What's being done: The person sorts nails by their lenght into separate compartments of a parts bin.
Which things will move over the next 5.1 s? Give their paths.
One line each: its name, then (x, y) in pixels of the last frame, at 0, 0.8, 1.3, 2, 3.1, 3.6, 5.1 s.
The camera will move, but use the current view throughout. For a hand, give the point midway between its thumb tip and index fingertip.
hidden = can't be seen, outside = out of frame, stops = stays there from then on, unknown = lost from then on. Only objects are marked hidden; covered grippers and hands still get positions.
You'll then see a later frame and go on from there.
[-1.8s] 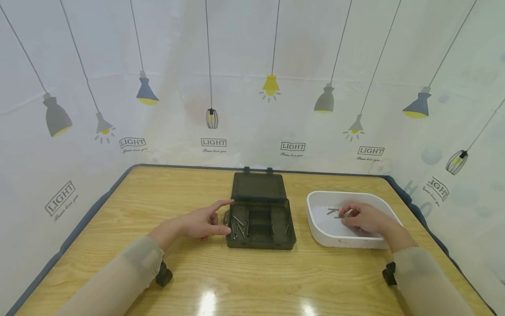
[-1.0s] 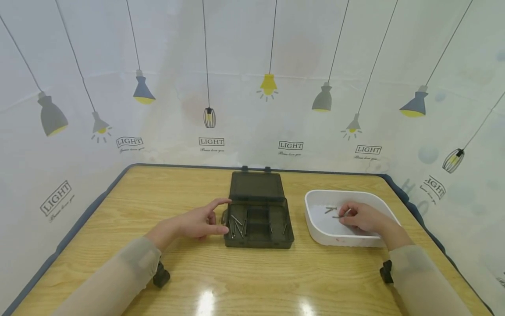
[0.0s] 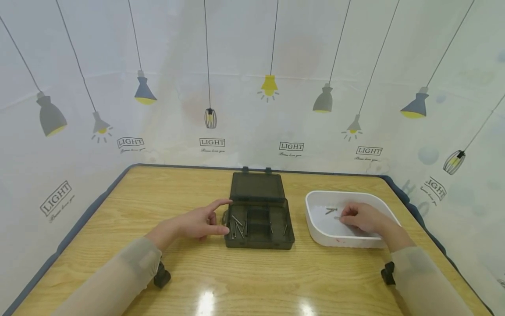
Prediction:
short metal nail: (339, 218) (326, 202) (310, 199) (292, 206) (285, 209) (278, 228) (278, 228)
right hand: (338, 217) (322, 203) (307, 199) (292, 202) (284, 204) (293, 201) (328, 214)

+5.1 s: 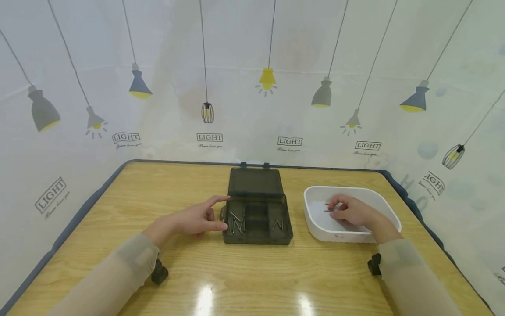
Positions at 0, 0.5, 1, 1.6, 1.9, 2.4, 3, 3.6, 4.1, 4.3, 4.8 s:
short metal nail: (329, 211) (329, 212) (330, 210) (318, 195) (308, 194) (293, 195) (283, 206) (280, 206) (273, 222) (273, 222) hidden
right hand: (326, 210) (327, 212) (328, 209) (315, 195) (306, 194) (291, 193) (282, 199) (281, 200) (293, 196) (301, 195) (322, 198)

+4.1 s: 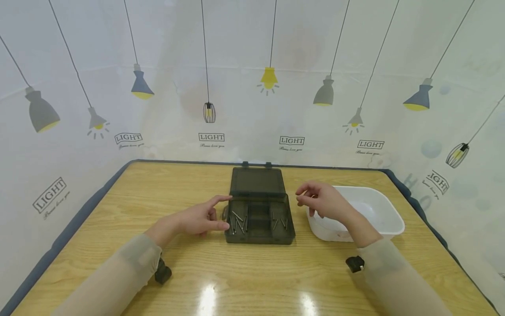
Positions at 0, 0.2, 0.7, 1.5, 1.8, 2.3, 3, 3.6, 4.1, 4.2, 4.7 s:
short metal nail: (333, 203) (333, 203) (333, 203) (333, 203) (334, 207) (333, 211) (333, 212) (334, 209) (328, 199) (325, 197) (310, 194)
right hand: (295, 195) (303, 195) (324, 198) (331, 206) (331, 208) (333, 211) (334, 212) (334, 210) (324, 198) (321, 197) (308, 195)

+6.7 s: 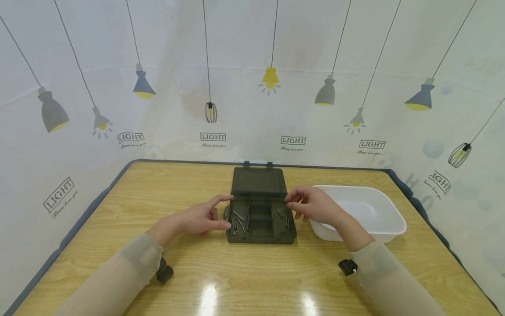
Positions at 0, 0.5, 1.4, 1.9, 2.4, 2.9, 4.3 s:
white plastic tray: (357, 213) (367, 212) stops
left hand: (234, 208) (234, 208) (233, 184) (237, 182) (235, 184) (234, 182) (233, 173)
right hand: (287, 202) (295, 202) (284, 181) (284, 184) (284, 187) (285, 184) (286, 174)

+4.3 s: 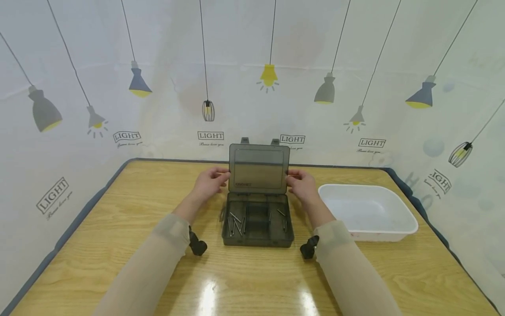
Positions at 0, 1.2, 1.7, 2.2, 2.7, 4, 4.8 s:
dark gray parts bin with hinged lid: (258, 200) (258, 213) (258, 216) stops
left hand: (231, 172) (230, 186) (230, 201) (229, 212) (231, 223) (244, 221) (249, 229)
right hand: (284, 174) (289, 188) (292, 202) (292, 215) (288, 224) (271, 226) (265, 229)

